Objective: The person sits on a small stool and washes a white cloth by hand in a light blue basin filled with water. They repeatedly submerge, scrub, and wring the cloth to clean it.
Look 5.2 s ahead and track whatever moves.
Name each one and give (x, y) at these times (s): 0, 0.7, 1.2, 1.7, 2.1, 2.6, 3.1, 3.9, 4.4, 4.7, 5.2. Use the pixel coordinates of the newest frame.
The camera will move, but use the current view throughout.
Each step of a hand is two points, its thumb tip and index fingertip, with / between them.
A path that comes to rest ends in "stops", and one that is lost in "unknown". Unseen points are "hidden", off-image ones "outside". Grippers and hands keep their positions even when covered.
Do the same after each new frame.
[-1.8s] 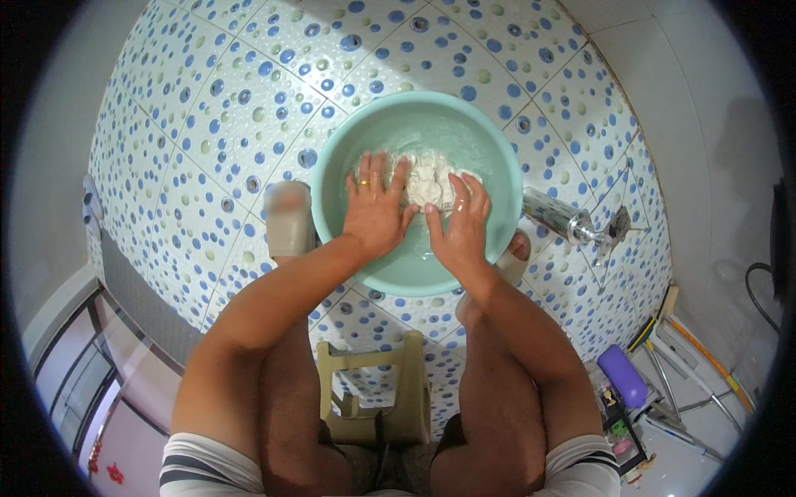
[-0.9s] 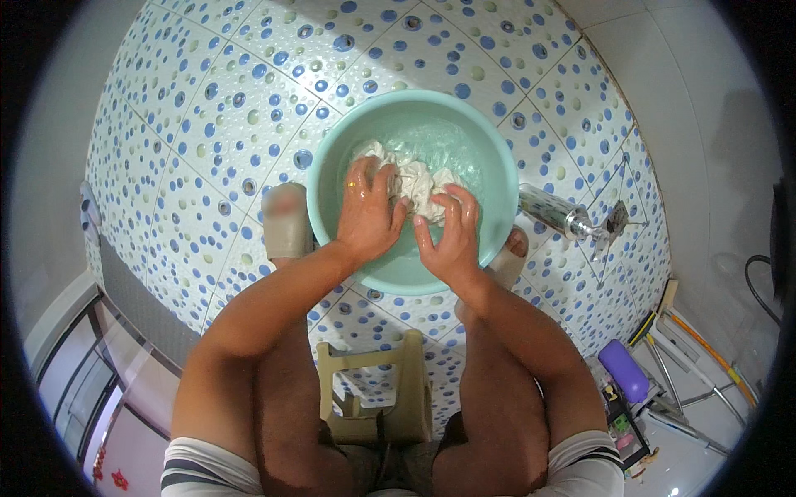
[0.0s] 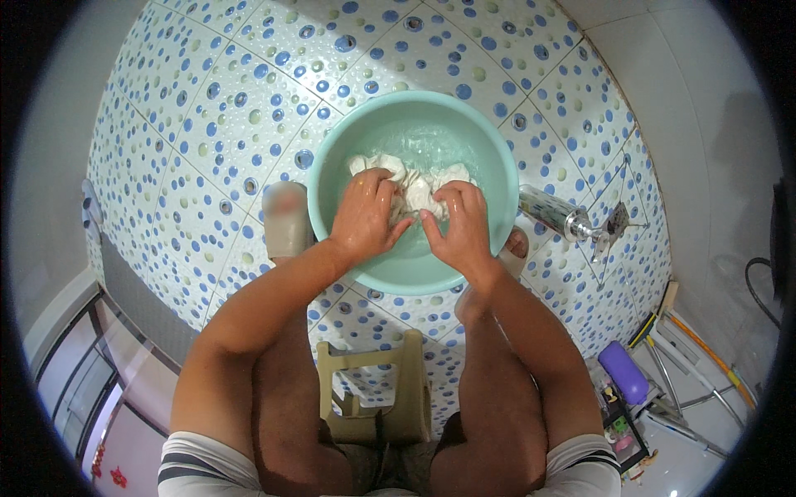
white cloth: (415, 188) (410, 174) (409, 185) (412, 174) (411, 172) (412, 173) (416, 177) (416, 179) (412, 177) (419, 182) (412, 177)
left hand: (406, 220)/(398, 179) (398, 194)/(387, 166) (398, 207)/(395, 166) (394, 185)/(393, 163) (398, 209)/(394, 165) (399, 186)/(390, 168) (404, 203)/(406, 161) (398, 202)/(394, 156) (403, 166)/(388, 153) (385, 198)/(379, 171) (394, 181)/(393, 156)
right hand: (428, 214)/(437, 191) (431, 187)/(428, 166) (414, 208)/(422, 174) (414, 185)/(428, 170) (418, 207)/(423, 170) (422, 183)/(434, 166) (424, 190)/(432, 155) (418, 208)/(432, 183) (428, 173)/(432, 156) (445, 212)/(446, 186) (423, 183)/(430, 160)

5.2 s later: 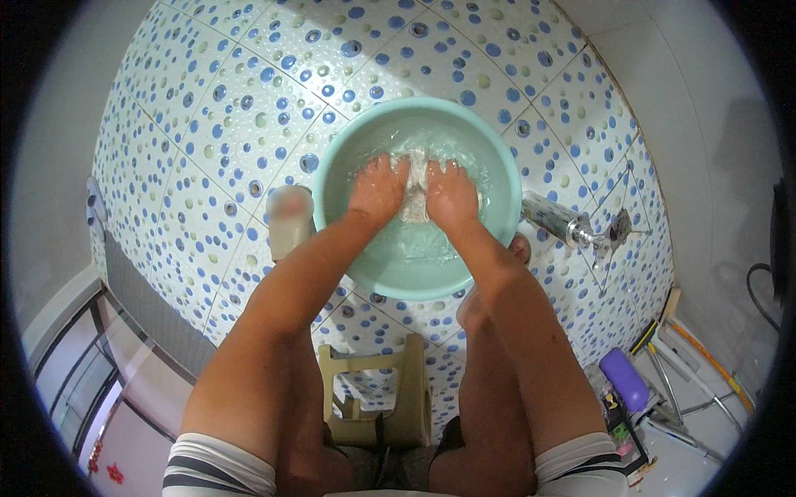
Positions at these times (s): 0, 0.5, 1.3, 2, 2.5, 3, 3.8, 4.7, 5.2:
white cloth: (415, 184) (417, 192) (415, 190) (410, 187) (406, 190) (410, 191) (406, 215) (398, 211) (418, 204)
left hand: (398, 187)/(397, 163) (392, 202)/(381, 187) (409, 188)/(396, 156) (402, 202)/(396, 164) (379, 163)/(370, 156) (398, 192)/(383, 169) (394, 176)/(401, 189) (408, 181)/(423, 195) (418, 218)/(408, 195)
right hand: (426, 190)/(434, 167) (442, 208)/(463, 192) (426, 188)/(435, 168) (417, 213)/(425, 176) (421, 212)/(435, 195) (420, 203)/(439, 167) (413, 196)/(425, 200) (390, 215)/(402, 215) (440, 190)/(435, 193)

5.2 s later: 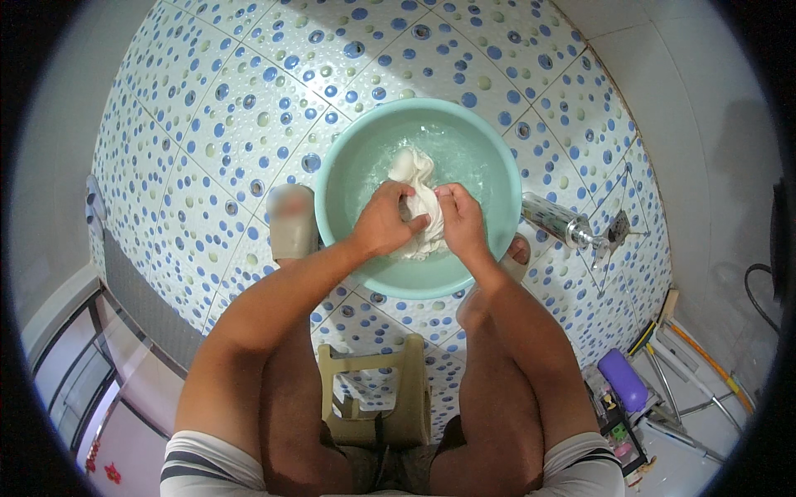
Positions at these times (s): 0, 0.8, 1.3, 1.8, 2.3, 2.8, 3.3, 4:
left hand: (419, 217)/(410, 194) (396, 195)/(409, 186) (396, 182)/(381, 162) (416, 169)/(434, 186) (394, 176)/(378, 158) (407, 158)/(434, 173) (375, 161)/(377, 162) (402, 183)/(393, 159)
right hand: (442, 190)/(437, 193) (446, 201)/(440, 189) (425, 172)/(450, 153) (364, 231)/(378, 219) (440, 173)/(459, 151) (381, 231)/(380, 210) (470, 184)/(471, 159) (430, 185)/(432, 161)

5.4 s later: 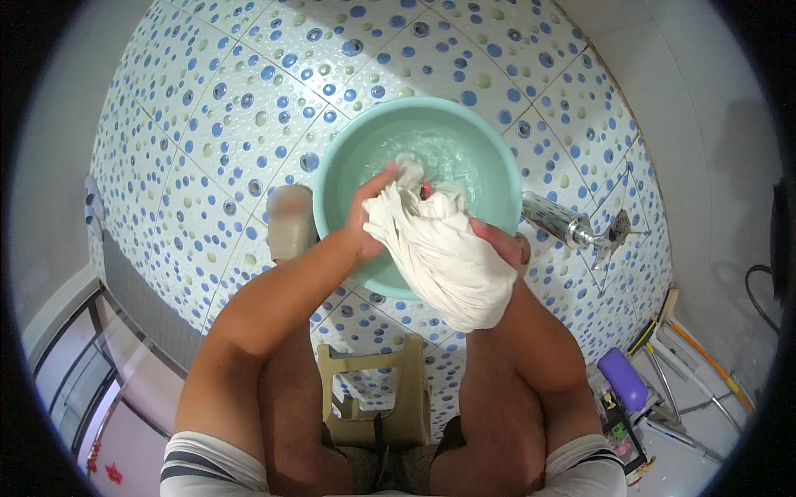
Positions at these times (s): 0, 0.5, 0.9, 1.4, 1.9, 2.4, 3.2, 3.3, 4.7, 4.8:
white cloth: (438, 246) (415, 178) (402, 179) (397, 213) (412, 183) (410, 186) (410, 175) (410, 173) (420, 209) (420, 212)
left hand: (393, 170)/(427, 179) (385, 187)/(361, 166) (393, 185)/(359, 176) (417, 177)/(430, 196) (413, 200)/(386, 200) (409, 174)/(437, 194) (415, 208)/(389, 207) (415, 206)/(390, 204) (448, 281)/(440, 251) (445, 287)/(441, 255)
right hand: (472, 212)/(436, 199) (449, 187)/(485, 166) (439, 186)/(442, 162) (386, 266)/(383, 242) (438, 199)/(459, 172) (428, 216)/(426, 194) (437, 205)/(452, 174) (437, 206)/(449, 174) (414, 225)/(414, 203) (427, 225)/(422, 197)

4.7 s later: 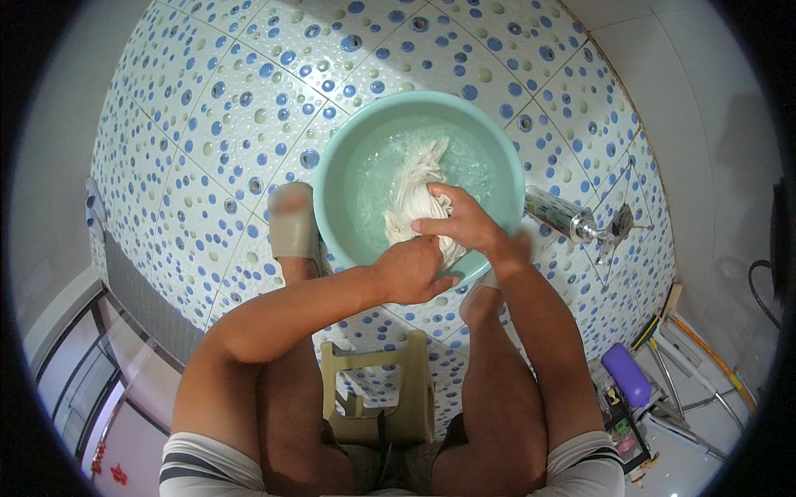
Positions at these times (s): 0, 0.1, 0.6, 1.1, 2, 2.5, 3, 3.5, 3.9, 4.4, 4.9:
white cloth: (419, 205) (419, 208) (419, 193) (405, 192) (424, 195) (401, 190) (414, 173) (421, 201) (422, 197) (417, 195) (400, 203)
left hand: (448, 277)/(440, 246) (446, 283)/(442, 251) (402, 189)/(397, 147) (390, 144)/(422, 160) (407, 169)/(401, 143) (403, 148)/(429, 164) (414, 201)/(377, 161) (391, 194)/(387, 190) (386, 195)/(374, 154) (410, 167)/(408, 161) (402, 163)/(407, 172)
right hand: (413, 221)/(413, 199) (426, 221)/(420, 193) (433, 179)/(455, 151) (382, 226)/(378, 206) (438, 176)/(443, 153) (390, 213)/(397, 189) (441, 186)/(455, 156) (457, 170)/(466, 170) (453, 195)/(475, 160) (431, 189)/(437, 170) (402, 234)/(402, 207)

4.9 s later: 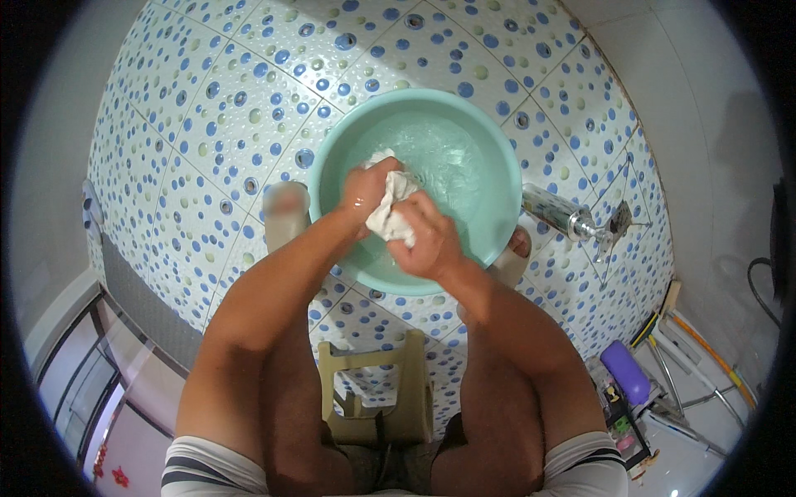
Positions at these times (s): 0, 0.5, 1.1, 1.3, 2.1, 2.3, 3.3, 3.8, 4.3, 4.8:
white cloth: (392, 203) (410, 184) (389, 206) (390, 201) (410, 178) (410, 193) (411, 174) (399, 196) (386, 197) (406, 170)
left hand: (393, 161)/(399, 171) (392, 197)/(374, 160) (405, 159)/(421, 177) (393, 166)/(399, 181) (403, 180)/(391, 162) (396, 152)/(423, 172) (393, 192)/(397, 152) (384, 148)/(418, 165) (391, 168)/(392, 169) (395, 192)/(382, 151)
right hand: (394, 234)/(394, 207) (418, 212)/(435, 169) (375, 254)/(367, 235) (388, 237)/(389, 210) (423, 185)/(429, 163) (410, 199)/(413, 181) (418, 192)/(427, 156) (408, 202)/(406, 177) (413, 209)/(412, 185) (406, 188)/(421, 154)

